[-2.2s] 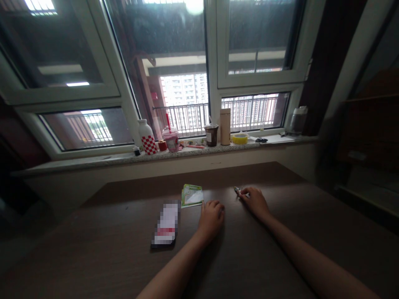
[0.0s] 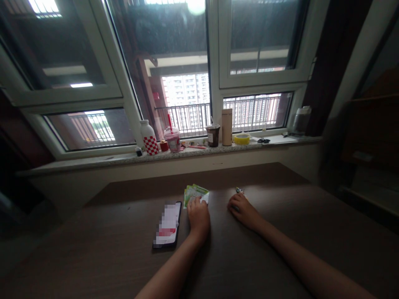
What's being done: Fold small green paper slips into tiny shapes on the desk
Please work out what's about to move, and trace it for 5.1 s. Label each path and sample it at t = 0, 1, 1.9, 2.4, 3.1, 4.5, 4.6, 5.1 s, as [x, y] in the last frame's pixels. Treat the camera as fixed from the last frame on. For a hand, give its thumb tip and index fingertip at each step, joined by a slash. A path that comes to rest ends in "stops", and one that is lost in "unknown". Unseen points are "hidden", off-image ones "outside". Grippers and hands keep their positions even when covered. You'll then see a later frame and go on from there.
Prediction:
green and white paper slip: [199, 195] [217, 197] [224, 209] stops
left hand: [203, 204]/[206, 204] [214, 205]/[215, 207] [223, 214]/[223, 208] [225, 215]/[222, 203] [226, 220]/[222, 208] [221, 210]/[222, 211] [221, 210]/[222, 211] [224, 212]/[223, 209]
right hand: [231, 207]/[229, 210] [233, 203]/[228, 200] [228, 210]/[225, 211] [227, 213]/[221, 203] [229, 222]/[223, 208] [228, 211]/[226, 212] [228, 212]/[226, 213] [231, 208]/[225, 209]

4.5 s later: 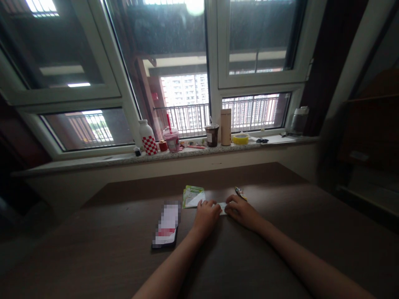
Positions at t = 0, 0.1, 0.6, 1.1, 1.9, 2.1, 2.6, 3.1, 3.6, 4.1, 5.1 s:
right hand: [227, 210]/[225, 212] [228, 211]/[225, 212] [230, 208]/[224, 209] [227, 209]/[221, 204] [227, 211]/[220, 207] stops

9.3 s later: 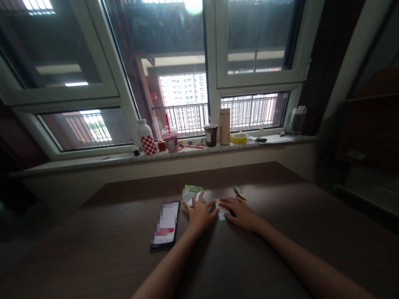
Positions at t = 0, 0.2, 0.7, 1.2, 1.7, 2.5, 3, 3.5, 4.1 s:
right hand: [226, 216]/[218, 204] [224, 210]/[220, 202] [226, 204]/[223, 205] [227, 205]/[224, 205] [226, 204]/[224, 205] [230, 214]/[223, 205] [232, 218]/[223, 206] [228, 209]/[225, 210] [227, 204]/[224, 203]

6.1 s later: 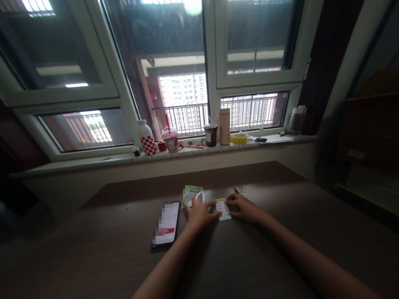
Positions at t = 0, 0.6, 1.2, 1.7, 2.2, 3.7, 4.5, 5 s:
right hand: [229, 214]/[223, 204] [229, 217]/[225, 205] [229, 207]/[226, 209] [227, 202]/[224, 202] [227, 202]/[224, 198] [231, 219]/[225, 204] [229, 208]/[226, 209] [227, 203]/[223, 200]

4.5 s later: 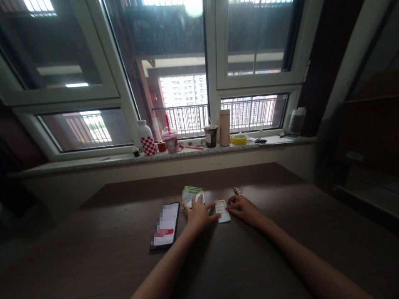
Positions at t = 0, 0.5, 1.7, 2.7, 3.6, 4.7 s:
right hand: [228, 209]/[225, 210] [227, 204]/[223, 201] [227, 212]/[223, 204] [227, 219]/[222, 213] [225, 211]/[222, 213] [230, 207]/[228, 207]

